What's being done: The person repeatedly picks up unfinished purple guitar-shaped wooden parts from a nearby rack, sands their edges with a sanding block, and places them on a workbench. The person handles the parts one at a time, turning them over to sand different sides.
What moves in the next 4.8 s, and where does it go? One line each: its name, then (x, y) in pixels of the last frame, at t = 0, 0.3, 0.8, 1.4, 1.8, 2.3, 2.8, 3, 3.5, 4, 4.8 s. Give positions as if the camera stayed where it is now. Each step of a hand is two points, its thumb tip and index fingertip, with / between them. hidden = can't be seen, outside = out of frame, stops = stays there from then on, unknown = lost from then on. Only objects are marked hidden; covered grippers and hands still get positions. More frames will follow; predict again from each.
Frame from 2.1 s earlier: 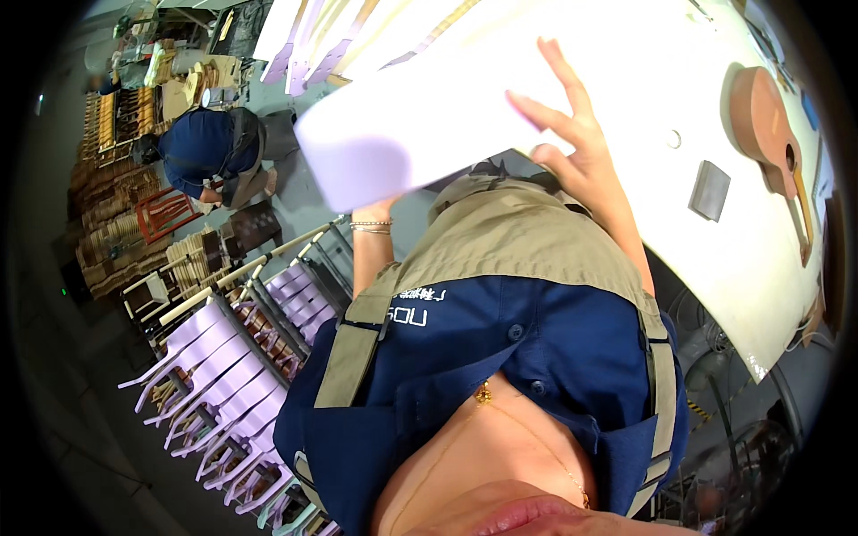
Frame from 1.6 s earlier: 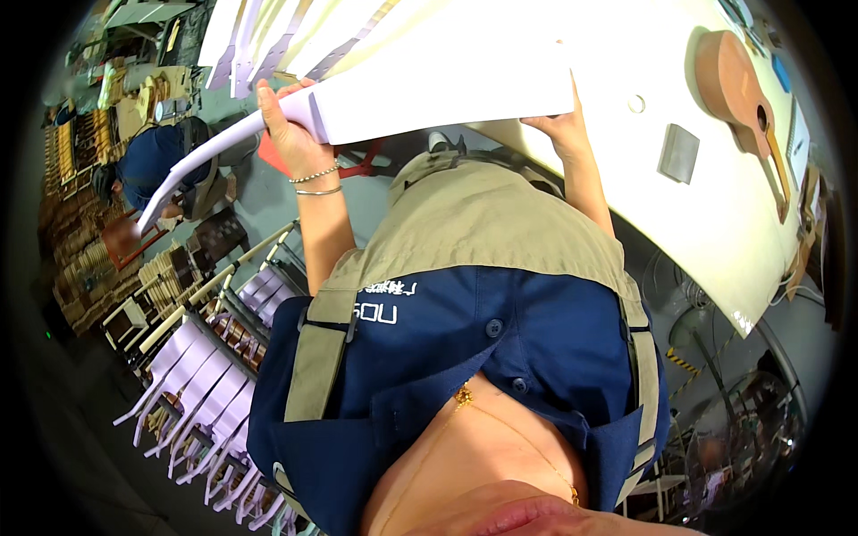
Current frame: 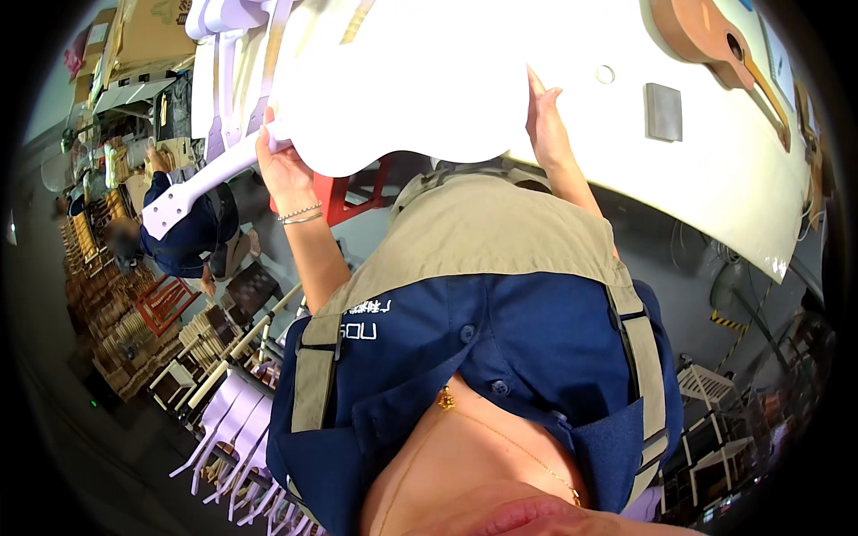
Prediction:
purple ukulele: (369, 100) (367, 107) (402, 111) (450, 92) (444, 85) (448, 81) (450, 82) (406, 72) (367, 110) (253, 203) (247, 154)
purple-stained masking tape strip: hidden hidden hidden hidden hidden hidden hidden hidden (161, 153) (170, 169) (193, 117)
left hand: (259, 127)/(268, 107) (254, 138)/(269, 117) (278, 119)/(282, 96) (260, 135)/(258, 86) (252, 141)/(264, 77) (256, 141)/(269, 73) (261, 139)/(272, 70) (221, 134)/(234, 75) (216, 135)/(189, 101) (198, 148)/(168, 139) (239, 107)/(215, 103)
right hand: (564, 85)/(519, 63) (560, 76)/(519, 64) (561, 103)/(543, 80) (574, 81)/(555, 70) (585, 79)/(553, 69) (586, 80)/(554, 66) (587, 82)/(555, 66) (581, 78)/(540, 78) (527, 90)/(486, 111) (522, 75)/(477, 96) (525, 67)/(478, 80)

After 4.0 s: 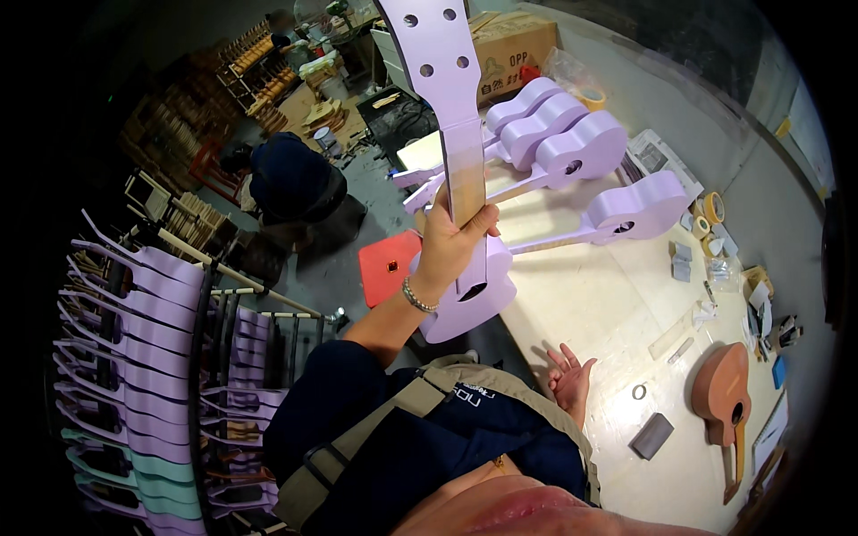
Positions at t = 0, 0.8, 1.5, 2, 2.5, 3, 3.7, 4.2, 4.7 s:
purple ukulele: (466, 261) (502, 244) (506, 276) (501, 335) (493, 334) (492, 332) (485, 331) (493, 348) (492, 349)
purple-stained masking tape strip: (465, 185) (512, 195) (526, 264) (492, 334) (486, 335) (483, 335) (483, 335) (480, 354) (477, 355)
left hand: (494, 207)/(483, 173) (534, 228)/(523, 206) (519, 273)/(520, 283) (487, 336)/(462, 347) (486, 333)/(452, 345) (479, 332)/(453, 343) (481, 332)/(455, 345) (474, 357)/(463, 355) (474, 358)/(457, 360)
right hand: (598, 356)/(562, 345) (607, 353)/(576, 338) (646, 350)/(617, 316) (635, 369)/(615, 343) (614, 365)/(585, 362) (615, 362)/(589, 361) (606, 361)/(582, 362) (590, 345)/(608, 330) (619, 344)/(606, 328)

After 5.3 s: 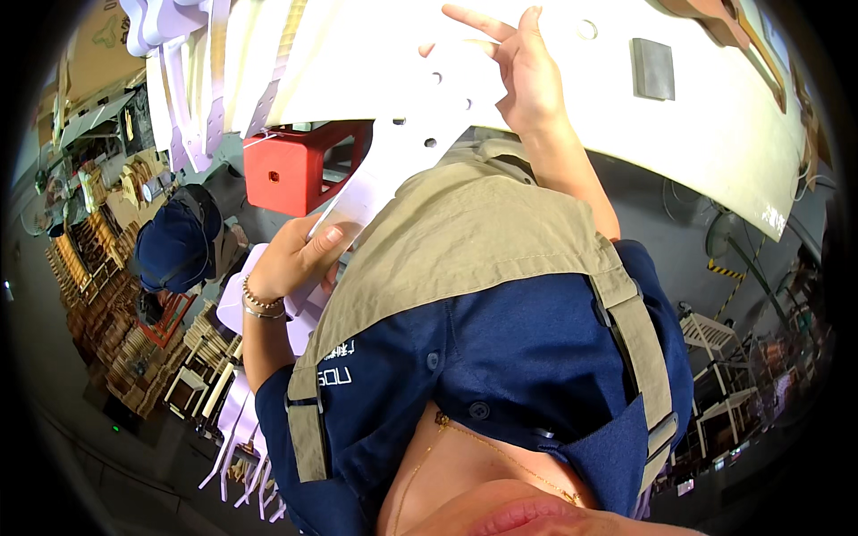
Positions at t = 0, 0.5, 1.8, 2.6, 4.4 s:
purple ukulele: (339, 221) (338, 219) (303, 11) outside outside
purple-stained masking tape strip: (349, 212) (346, 208) hidden hidden (149, 266)
right hand: (536, 9)/(448, 18) (531, 27)/(440, 49) (293, 23)/outside outside unknown

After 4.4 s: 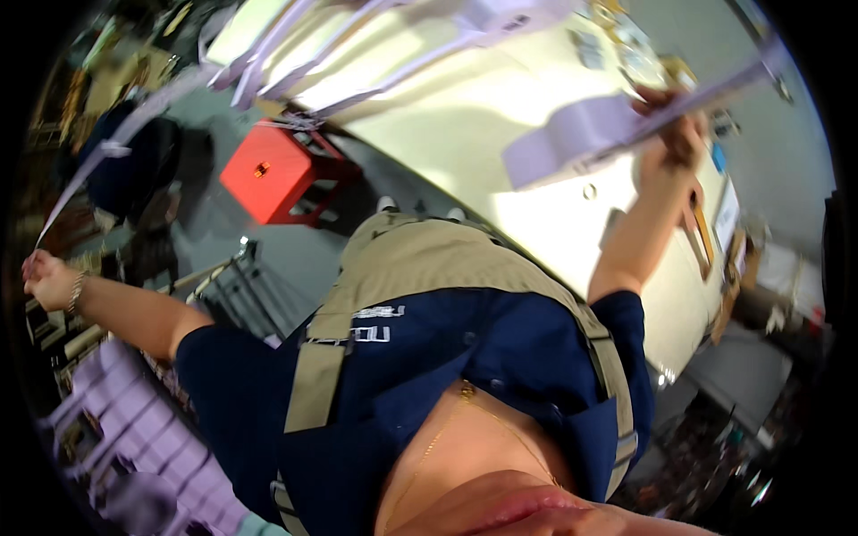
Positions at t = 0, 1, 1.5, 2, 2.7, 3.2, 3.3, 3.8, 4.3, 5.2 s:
purple ukulele: (610, 131) (569, 215) (545, 234) stops
purple-stained masking tape strip: (114, 145) (304, 116) hidden hidden hidden hidden hidden hidden hidden hidden
left hand: (22, 277)/(25, 271) (301, 96)/(289, 104) (516, 177)/(515, 185) (532, 174)/(527, 172) (547, 185)/(524, 167) (544, 186)/(533, 170) (546, 185)/(534, 170) (544, 185)/(525, 169) stops
right hand: (682, 127)/(658, 84) (569, 197)/(585, 158) (530, 193)/(521, 173) (611, 151)/(610, 140) (582, 217)/(575, 207) (575, 213)/(573, 207) (576, 214)/(576, 209) (578, 212)/(578, 206) (575, 211)/(572, 203) (577, 216)/(578, 212)

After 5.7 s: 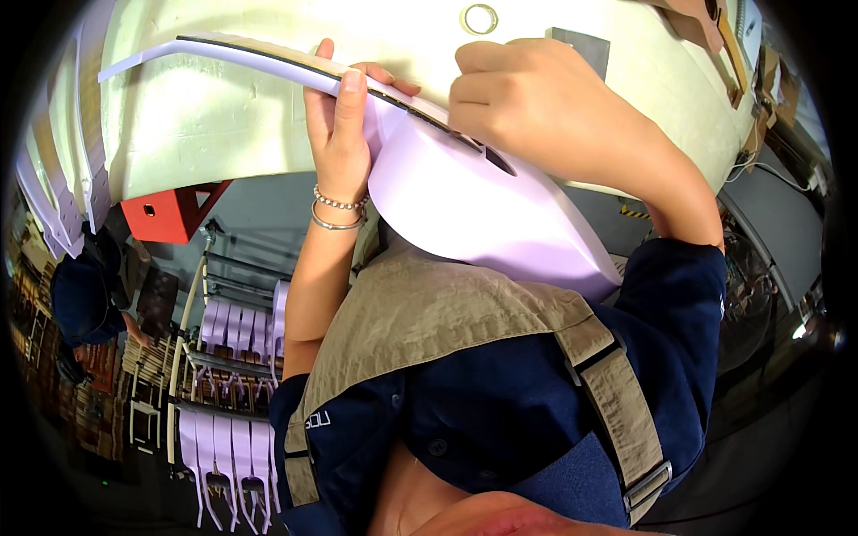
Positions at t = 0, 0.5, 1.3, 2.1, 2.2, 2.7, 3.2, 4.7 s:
gray sanding block: (586, 51) (586, 51) (586, 51) (586, 51) (586, 51) (586, 51) (586, 51) (445, 68)
thin metal scraper knife: (459, 127) (518, 7) (382, 33) (434, 66) (444, 77) (448, 75) hidden outside
left hand: (354, 76)/(333, 43) (403, 93)/(338, 41) (300, 88)/(390, 50) (294, 87)/(347, 41) (296, 87)/(354, 40) (292, 88)/(345, 39) (399, 84)/(339, 42) (304, 80)/(341, 38)
right hand: (489, 120)/(489, 115) outside (372, 54)/(347, 51) (431, 78)/(400, 77) (437, 84)/(405, 83) (447, 89)/(417, 83) outside (446, 86)/(427, 32)

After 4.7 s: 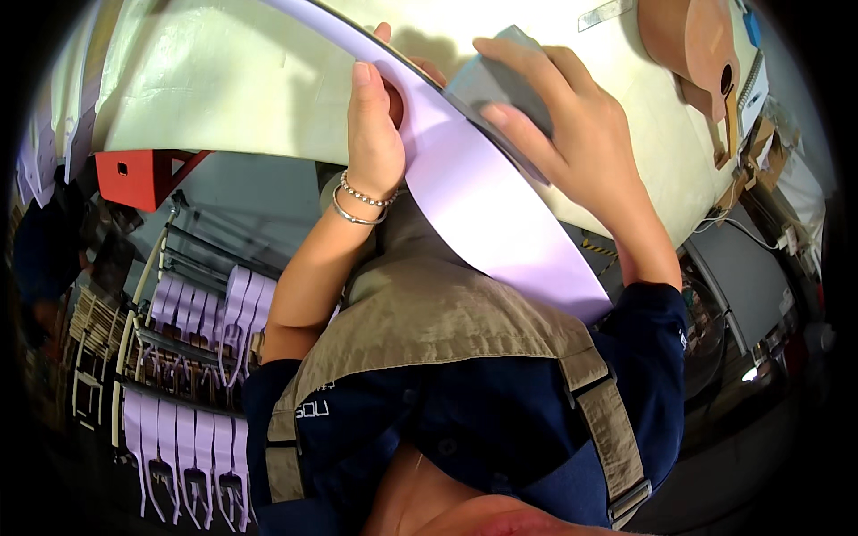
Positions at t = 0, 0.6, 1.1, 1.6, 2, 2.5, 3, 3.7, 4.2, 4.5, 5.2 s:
purple ukulele: (453, 161) (461, 153) (458, 150) (463, 147) (456, 145) (515, 166) outside (484, 86) stops
gray sanding block: (496, 91) (436, 43) outside (470, 75) (388, 13) outside (728, 158) (564, 193) (559, 176) (542, 98) (552, 137)
left hand: (350, 61)/(385, 29) (368, 68)/(402, 36) (383, 73)/(403, 32) (380, 78)/(395, 31) (376, 82)/(408, 37) (541, 72)/outside (616, 105)/(640, 116) (518, 121)/(558, 65) (536, 21)/outside (540, 29)/outside (530, 22)/outside
right hand: (495, 109)/(490, 52) (429, 53)/outside outside (456, 65)/(450, 13) outside outside (756, 176)/(748, 123) (549, 201)/(565, 170) (540, 184)/(556, 151) (511, 105)/(532, 60) (525, 144)/(542, 102)

